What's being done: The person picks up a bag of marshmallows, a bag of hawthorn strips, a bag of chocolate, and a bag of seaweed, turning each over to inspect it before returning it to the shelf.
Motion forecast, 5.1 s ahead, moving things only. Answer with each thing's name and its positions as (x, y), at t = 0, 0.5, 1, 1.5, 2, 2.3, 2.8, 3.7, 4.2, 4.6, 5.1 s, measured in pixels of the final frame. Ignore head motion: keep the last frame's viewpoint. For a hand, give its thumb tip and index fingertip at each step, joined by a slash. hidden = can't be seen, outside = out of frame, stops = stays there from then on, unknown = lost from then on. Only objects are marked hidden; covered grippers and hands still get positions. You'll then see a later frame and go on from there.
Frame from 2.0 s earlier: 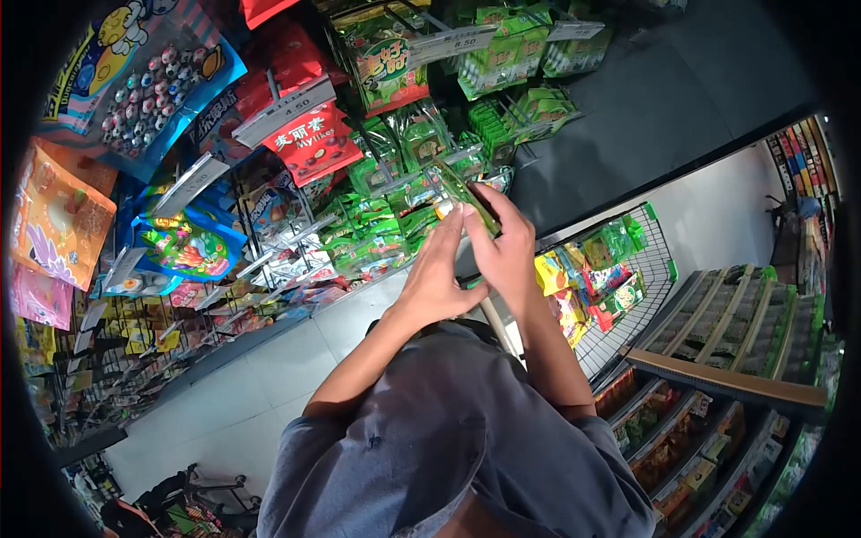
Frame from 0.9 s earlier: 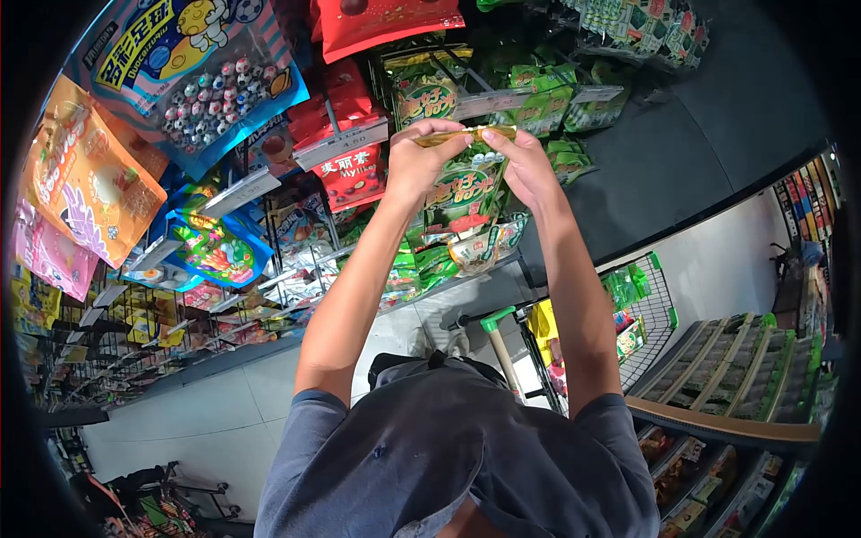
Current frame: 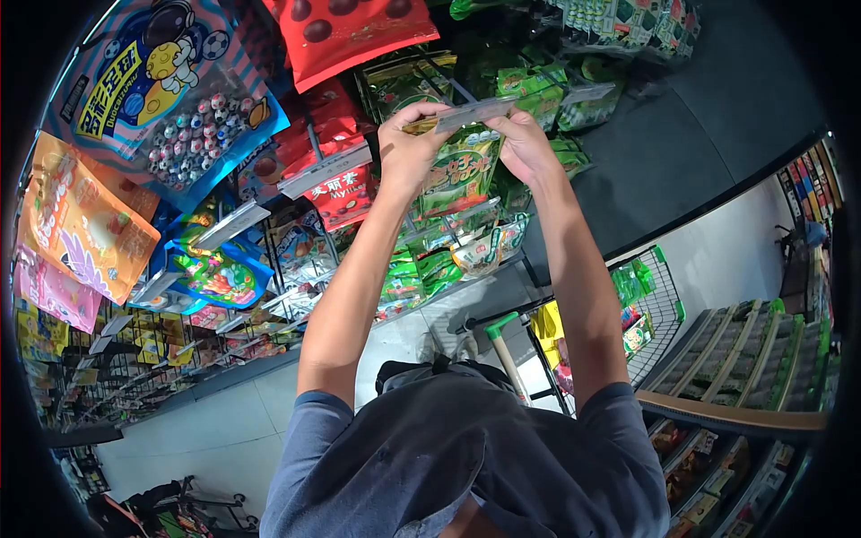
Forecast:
green seaweed bag with gold top and red bottom: (455, 172) (457, 163) (436, 145) (434, 131) stops
green seaweed bag with gold top and red bottom: (636, 334) (636, 334) (636, 334) (636, 334) (636, 334) (636, 334) (645, 333) (539, 288) (520, 311) (516, 323) (491, 313)
wire shopping cart with green trim: (624, 327) (624, 327) (624, 327) (624, 327) (645, 328) (642, 321) (638, 319) (618, 334) stops
left hand: (458, 124)/(450, 111) (451, 117)/(444, 109) (432, 90)/(424, 88) (457, 144)/(401, 113) (542, 361)/(540, 358) (538, 362)/(535, 356) (538, 361)/(535, 355) (531, 293)/(530, 284) (507, 305)/(508, 294) (503, 324)/(505, 308) (495, 279)/(482, 273)
right hand: (486, 118)/(479, 107) (484, 112)/(477, 105) (481, 164)/(486, 152) (574, 306)/(569, 301) (588, 355)/(583, 355) (601, 356)/(593, 360) (624, 352)/(622, 351) (543, 358)/(544, 341) (567, 303)/(561, 287) (561, 287)/(555, 279) (522, 286)/(516, 276)

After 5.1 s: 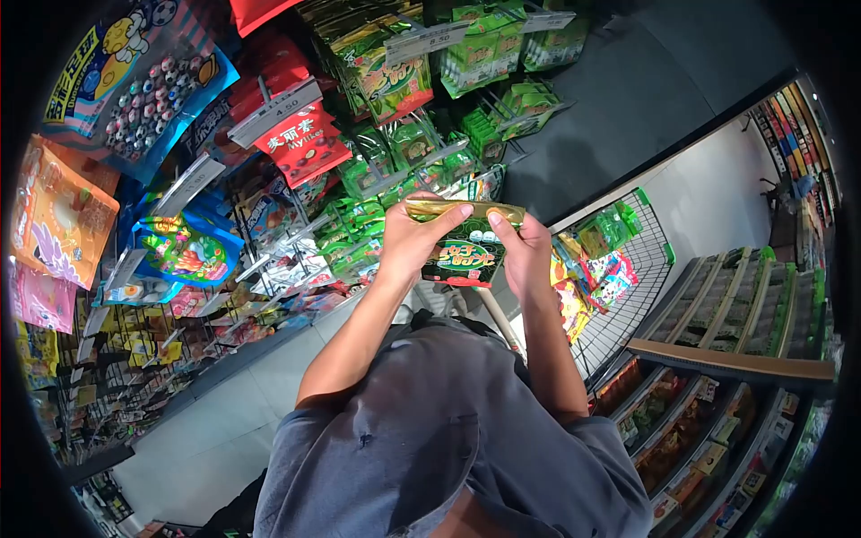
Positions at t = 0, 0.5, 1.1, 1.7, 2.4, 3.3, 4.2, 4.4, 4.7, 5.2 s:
green seaweed bag with gold top and red bottom: (464, 246) (442, 193) (417, 109) (421, 97) (419, 100) (415, 101) (395, 87) stops
wire shopping cart with green trim: (595, 280) (595, 280) (595, 280) (595, 280) (595, 280) (595, 280) (589, 270) (583, 277) (575, 284) (567, 323)
left hand: (466, 210)/(451, 207) (443, 152)/(432, 146) (407, 62)/(404, 54) (411, 60)/(408, 55) (399, 54)/(398, 49) (395, 40)/(391, 41) (474, 296)/(481, 281) (468, 320)/(478, 301) (468, 344)/(481, 318) (455, 366)/(466, 338)
right hand: (496, 216)/(489, 208) (472, 145)/(463, 141) (450, 53)/(444, 44) (455, 51)/(448, 41) (452, 48)/(443, 36) (439, 48)/(432, 42) (507, 305)/(508, 311) (503, 305)/(497, 322) (498, 311)/(494, 328) (467, 344)/(467, 346)

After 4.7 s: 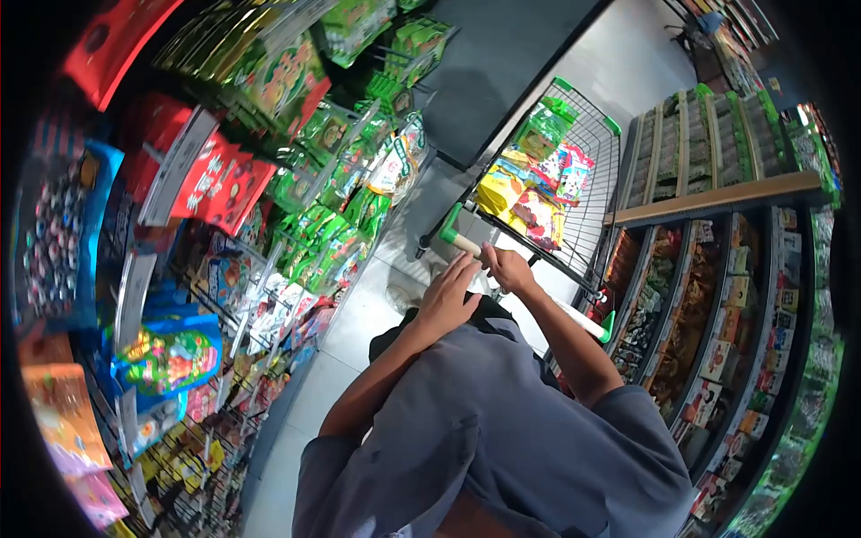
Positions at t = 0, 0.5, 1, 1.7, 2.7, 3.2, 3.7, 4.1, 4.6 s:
wire shopping cart with green trim: (545, 188) (556, 225) (534, 270) (475, 327) (459, 275) (446, 301) (415, 349) (394, 376) (385, 396)
yellow and pink Minion hawthorn strip bag: (538, 218) (538, 218) (538, 218) (538, 218) (474, 298) (464, 309) (393, 354) (308, 411) (317, 401)
left hand: (477, 293)/(476, 262) (474, 319)/(471, 287) (453, 362)/(446, 338) (390, 404)/(385, 388) (367, 396)/(359, 404) (362, 401)/(354, 408) (338, 426)/(334, 426) (318, 445)/(315, 442) (291, 453)/(289, 433)
right hand: (486, 247)/(489, 264) (474, 293)/(474, 294) (451, 344)/(450, 340) (389, 396)/(389, 382) (467, 300)/(465, 306) (468, 320)/(467, 320) (415, 374)/(411, 365) (344, 446)/(329, 418) (366, 432)/(348, 415)

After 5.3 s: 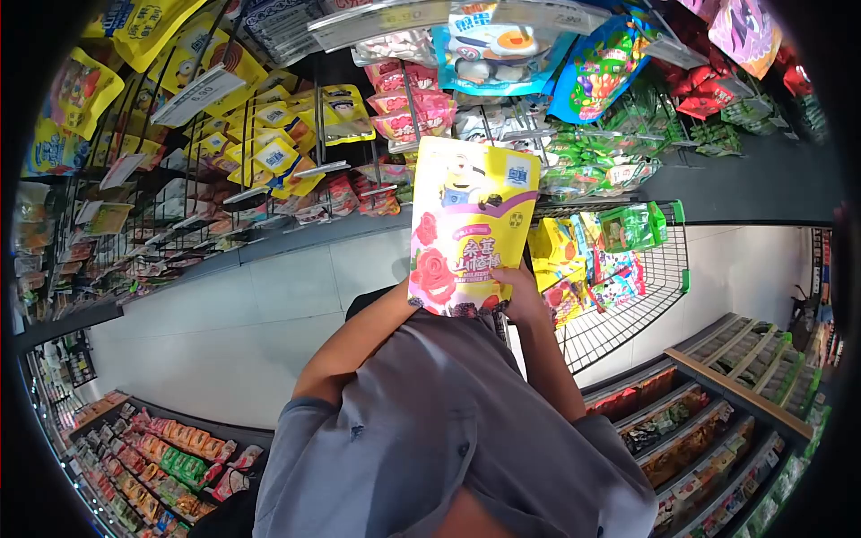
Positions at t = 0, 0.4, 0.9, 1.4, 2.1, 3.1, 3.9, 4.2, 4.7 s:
wire shopping cart with green trim: (599, 280) (589, 276) (562, 273) (533, 269) stops
yellow and pink Minion hawthorn strip bag: (471, 229) (447, 227) (406, 217) (280, 233) (203, 264) (203, 251) (217, 217) (219, 232) (211, 245)
left hand: (455, 238)/(481, 230) (431, 240)/(458, 228) (351, 258)/(374, 236) (260, 272)/(268, 251) (192, 277)/(226, 250) (202, 273)/(218, 254) (208, 261)/(205, 236) (201, 253)/(210, 248) (205, 254)/(212, 252)
right hand: (492, 269)/(488, 249) (468, 264)/(468, 247) (431, 259)/(431, 262) (315, 262)/(318, 244) (258, 294)/(233, 251) (248, 303)/(229, 249) (240, 260)/(244, 235) (249, 265)/(253, 235) (223, 226)/(224, 218)

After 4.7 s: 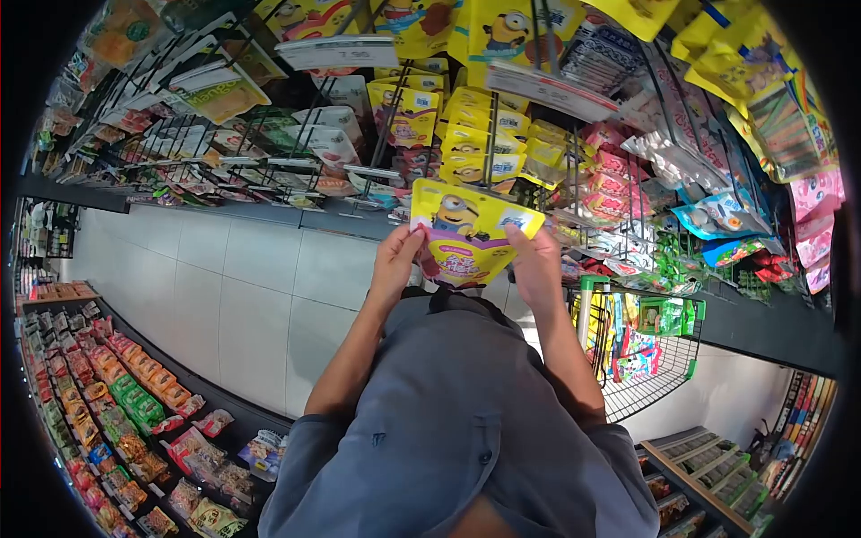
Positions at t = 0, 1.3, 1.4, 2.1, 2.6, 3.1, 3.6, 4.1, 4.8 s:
yellow and pink Minion hawthorn strip bag: (471, 235) (391, 187) (392, 186) (392, 183) (394, 155) (397, 133) stops
left hand: (421, 232)/(428, 233) (377, 174)/(363, 166) (376, 170)/(361, 163) (370, 159)/(367, 159) (377, 136)/(375, 141) (383, 124)/(378, 126) (436, 219)/(438, 222) (607, 337)/(607, 333) (590, 339)/(589, 336)
right hand: (511, 228)/(502, 216) (405, 181)/(405, 178) (405, 179)/(404, 178) (406, 172)/(404, 176) (416, 151)/(428, 145) (412, 130)/(419, 124) (494, 216)/(479, 210) (651, 339)/(646, 334) (582, 369)/(579, 368)

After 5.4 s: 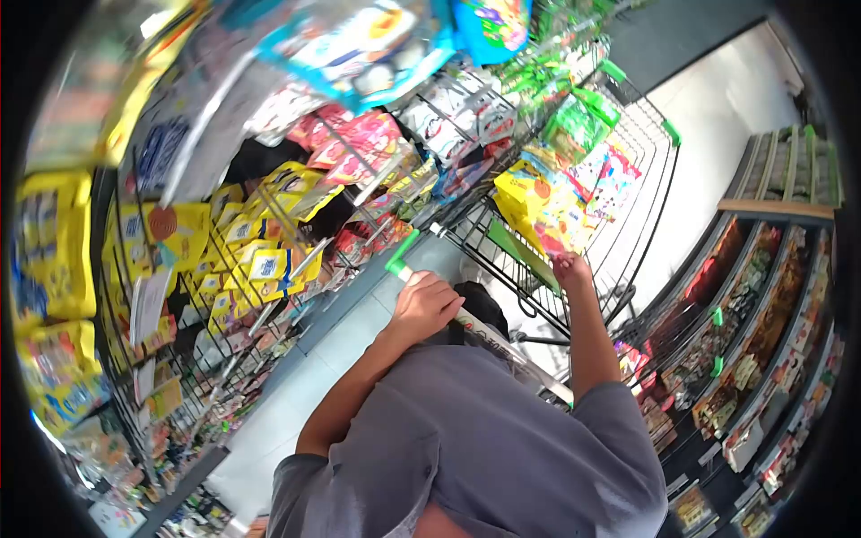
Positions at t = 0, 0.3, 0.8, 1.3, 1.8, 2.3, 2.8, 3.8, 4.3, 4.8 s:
wire shopping cart with green trim: (565, 215) (555, 221) (545, 233) stops
yellow and pink Minion hawthorn strip bag: (558, 222) (527, 233) (301, 333) (286, 368) (239, 410) (237, 408) (236, 402) (237, 354) (267, 376) (264, 374)
left hand: (459, 301)/(453, 302) (432, 305)/(433, 303) (306, 355)/(311, 326) (281, 391)/(282, 364) (246, 432)/(243, 383) (230, 405)/(234, 382) (228, 401)/(232, 376) (249, 379)/(246, 338) (239, 372)/(238, 363) (251, 366)/(253, 367)
right hand: (565, 252)/(564, 255) (558, 271)/(555, 270) (395, 390)/(400, 403) (311, 370)/(306, 348) (265, 425)/(243, 397) (281, 434)/(245, 418) (290, 426)/(249, 411) (262, 387)/(250, 346) (286, 372)/(284, 356) (262, 360)/(266, 352)

